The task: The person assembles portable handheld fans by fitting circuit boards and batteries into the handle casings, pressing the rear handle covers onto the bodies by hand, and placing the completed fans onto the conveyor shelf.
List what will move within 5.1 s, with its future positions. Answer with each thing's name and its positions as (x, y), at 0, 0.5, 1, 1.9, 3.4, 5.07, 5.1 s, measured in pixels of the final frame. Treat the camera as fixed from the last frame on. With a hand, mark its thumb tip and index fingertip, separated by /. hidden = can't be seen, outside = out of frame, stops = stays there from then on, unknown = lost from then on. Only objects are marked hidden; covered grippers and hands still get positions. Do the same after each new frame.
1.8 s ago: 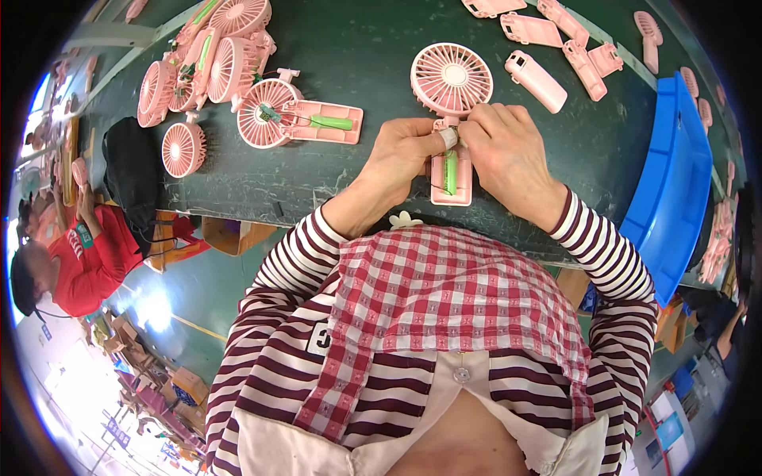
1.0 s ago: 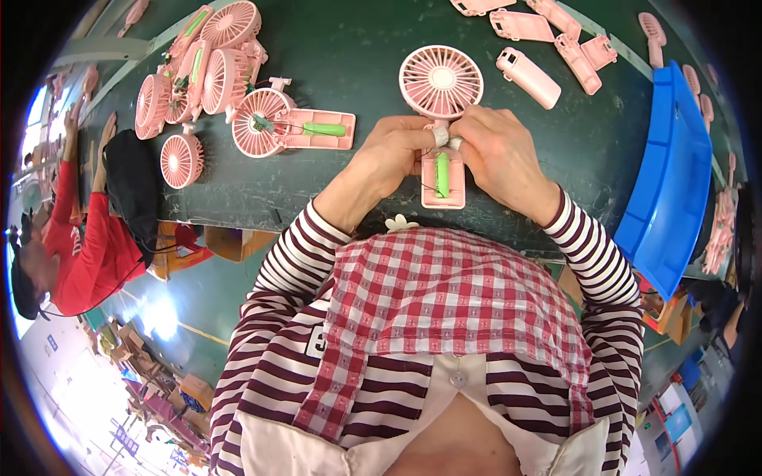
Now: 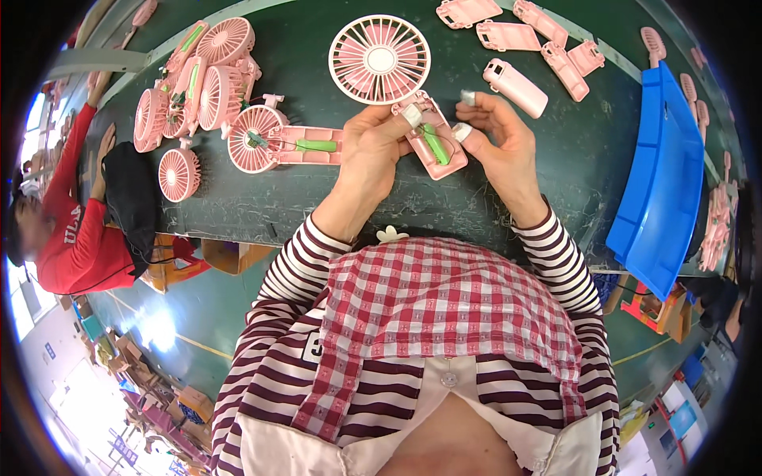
pink handheld fan: (404, 99) (415, 112) (425, 117) (427, 113) (432, 113) stops
pink handle cover: (516, 87) (514, 86) (504, 91) (434, 157) (446, 156) (458, 160) (458, 159)
left hand: (410, 109)/(420, 99) (420, 120)/(429, 118) (423, 126)/(433, 125) (394, 98)/(432, 116) (433, 115)/(440, 121) (450, 138)/(454, 116) (449, 138)/(454, 115)
right hand: (460, 133)/(465, 101) (521, 110)/(538, 78) (507, 114)/(522, 80) (446, 189)/(445, 138) (442, 178)/(446, 123) (442, 165)/(441, 147) (442, 164)/(441, 146)

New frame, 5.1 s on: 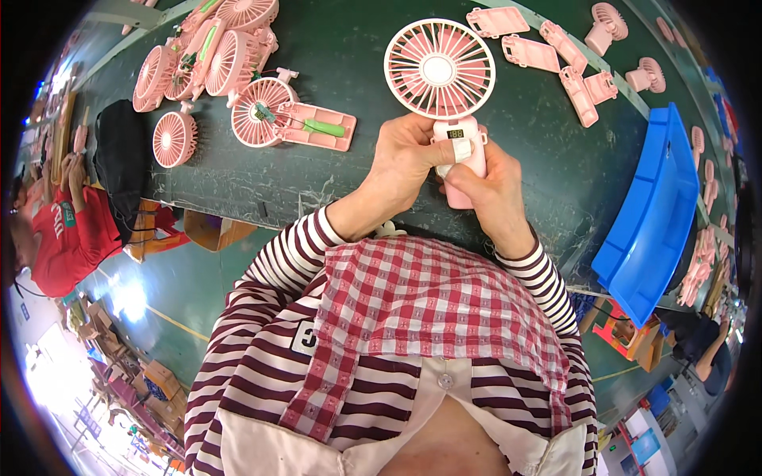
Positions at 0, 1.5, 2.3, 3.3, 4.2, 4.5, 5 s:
pink handheld fan: (448, 114) (704, 110) stops
pink handle cover: (461, 163) (701, 120) stops
pink handheld fan: hidden outside outside (450, 115) (506, 127) (522, 133) (531, 132)
left hand: (463, 141)/(470, 120) (451, 144)/(455, 136) unknown
right hand: (449, 166)/(450, 148) outside outside (482, 138)/(497, 112) (539, 134)/(547, 116) (564, 134)/(569, 115) (602, 140)/(579, 107)

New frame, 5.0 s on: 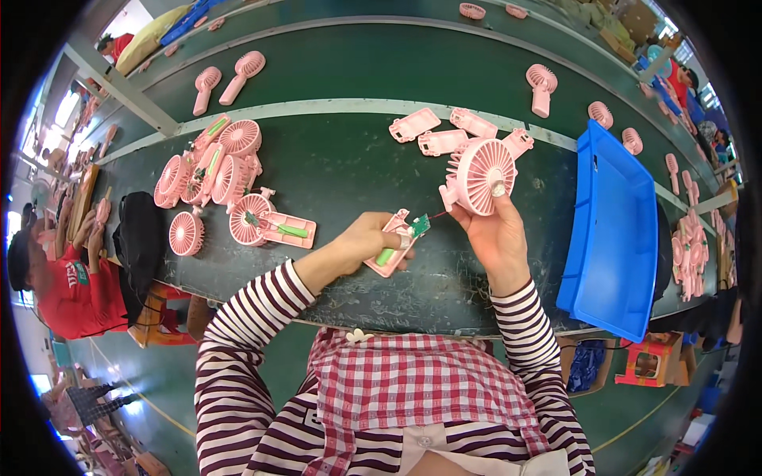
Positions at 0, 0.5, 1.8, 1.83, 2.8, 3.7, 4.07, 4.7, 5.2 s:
pink handheld fan: (445, 205) (420, 219) (403, 233) (403, 233) (400, 221) (402, 231) (403, 233) (402, 238) (404, 241)
left hand: (403, 246)/(406, 235) (407, 236)/(412, 226) (399, 238)/(410, 238) (398, 239)/(410, 239) (392, 221)/(409, 226) (389, 220)/(407, 226) (390, 222)/(407, 229) (388, 227)/(408, 240) (407, 253)/(414, 254)
right hand: (498, 184)/(478, 168) (454, 197)/(447, 182) (407, 245)/(406, 231) (407, 246)/(405, 232) (418, 252)/(416, 245) (427, 236)/(420, 229) (426, 239)/(421, 232) (423, 257)/(415, 245) (421, 270)/(415, 252)

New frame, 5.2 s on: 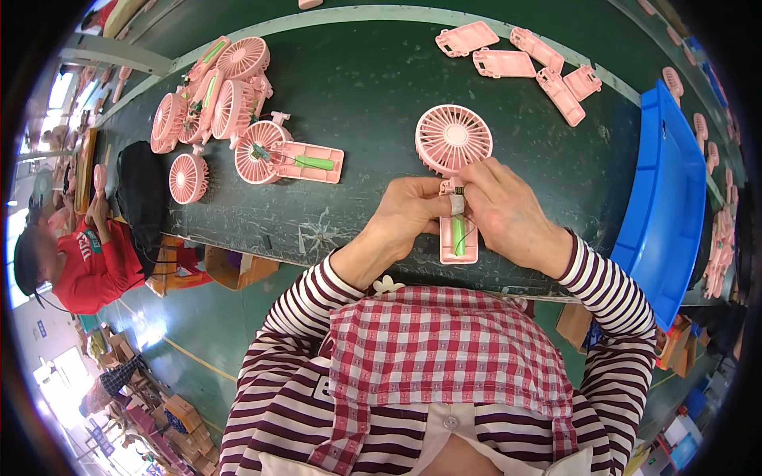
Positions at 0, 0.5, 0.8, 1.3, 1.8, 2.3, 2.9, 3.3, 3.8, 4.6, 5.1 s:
pink handheld fan: (456, 178) (459, 170) (463, 165) (466, 167) (462, 145) (465, 140) (422, 154) (432, 170) (420, 170) (419, 170) (414, 163)
pink handle cover: (505, 63) (505, 63) (505, 63) (505, 63) (505, 63) (505, 63) (495, 95) (473, 182) (481, 205) (456, 208) (453, 203)
left hand: (460, 194)/(466, 194) (457, 192)/(464, 195) (455, 190)/(463, 192) (455, 188)/(461, 186) (449, 170)/(456, 160) (442, 170)/(448, 161) (435, 175)/(442, 173) (450, 183)/(459, 180) (451, 169)/(465, 179) (449, 163)/(466, 178) (454, 164)/(464, 169)
right hand: (474, 216)/(470, 193) (474, 204)/(476, 196) (474, 199)/(472, 193) (473, 192)/(469, 184) (464, 188)/(459, 161) (463, 181)/(458, 156) (492, 111)/(497, 67) (479, 208)/(481, 155) (487, 224)/(500, 178) (462, 225)/(475, 179) (461, 216)/(478, 169)

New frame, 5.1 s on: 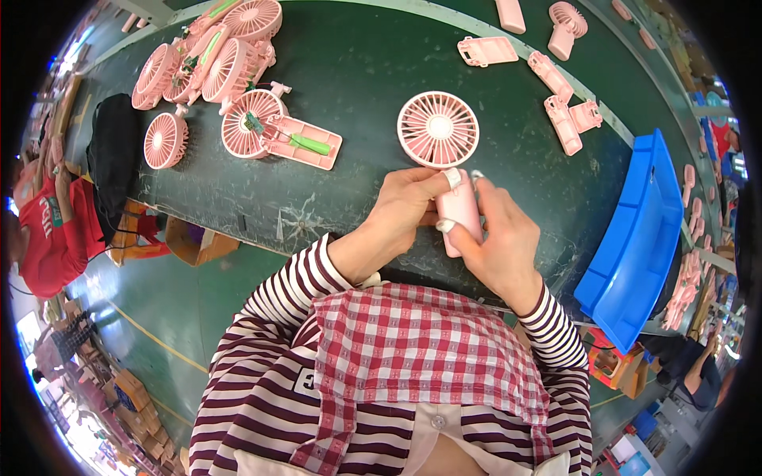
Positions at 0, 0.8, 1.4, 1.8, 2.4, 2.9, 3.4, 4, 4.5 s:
pink handheld fan: (448, 170) (461, 161) (468, 152) (460, 14) outside stops
pink handle cover: (460, 213) (469, 210) (474, 200) (448, 61) outside stops
pink handheld fan: (202, 59) (202, 59) (202, 59) (202, 59) (202, 59) (207, 53) (196, 15) (400, 160) (394, 171)
left hand: (455, 171)/(460, 177) (458, 177)/(465, 164) (457, 180)/(465, 163) (446, 44)/(441, 46) (412, 10)/outside (237, 45)/(222, 43) outside (457, 247)/(471, 237) (382, 233)/(387, 215)
right hand: (453, 224)/(478, 181) (450, 210)/(450, 199) (451, 201)/(450, 190) (439, 179)/(441, 159) (440, 169)/(436, 153) (445, 161)/(438, 149) (448, 160)/(441, 148) (506, 148)/(514, 125) (384, 139)/(406, 79)

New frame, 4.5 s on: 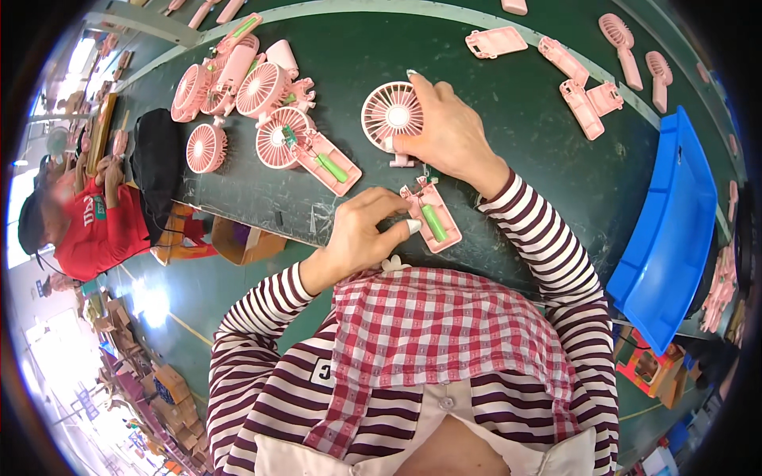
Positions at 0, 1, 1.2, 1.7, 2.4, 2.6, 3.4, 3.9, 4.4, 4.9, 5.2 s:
pink handheld fan: (412, 164) (496, 144) (492, 146) (469, 156) (451, 146) (447, 150) (451, 152) (457, 155) stops
left hand: (406, 224)/(410, 207) (447, 176)/(468, 180) (453, 166)/(463, 173) (457, 195)/(473, 170) (454, 148)/(463, 160) (446, 143)/(458, 155) (443, 147)/(459, 154) (449, 159)/(466, 162) (446, 145)/(466, 151) stops
right hand: (404, 136)/(420, 77) (555, 112)/(546, 92) (555, 123)/(543, 98) (507, 132)/(506, 101) (493, 159)/(503, 130) (478, 185)/(484, 165) (480, 187)/(481, 180) (475, 194)/(473, 185) (491, 172)/(486, 161) stops

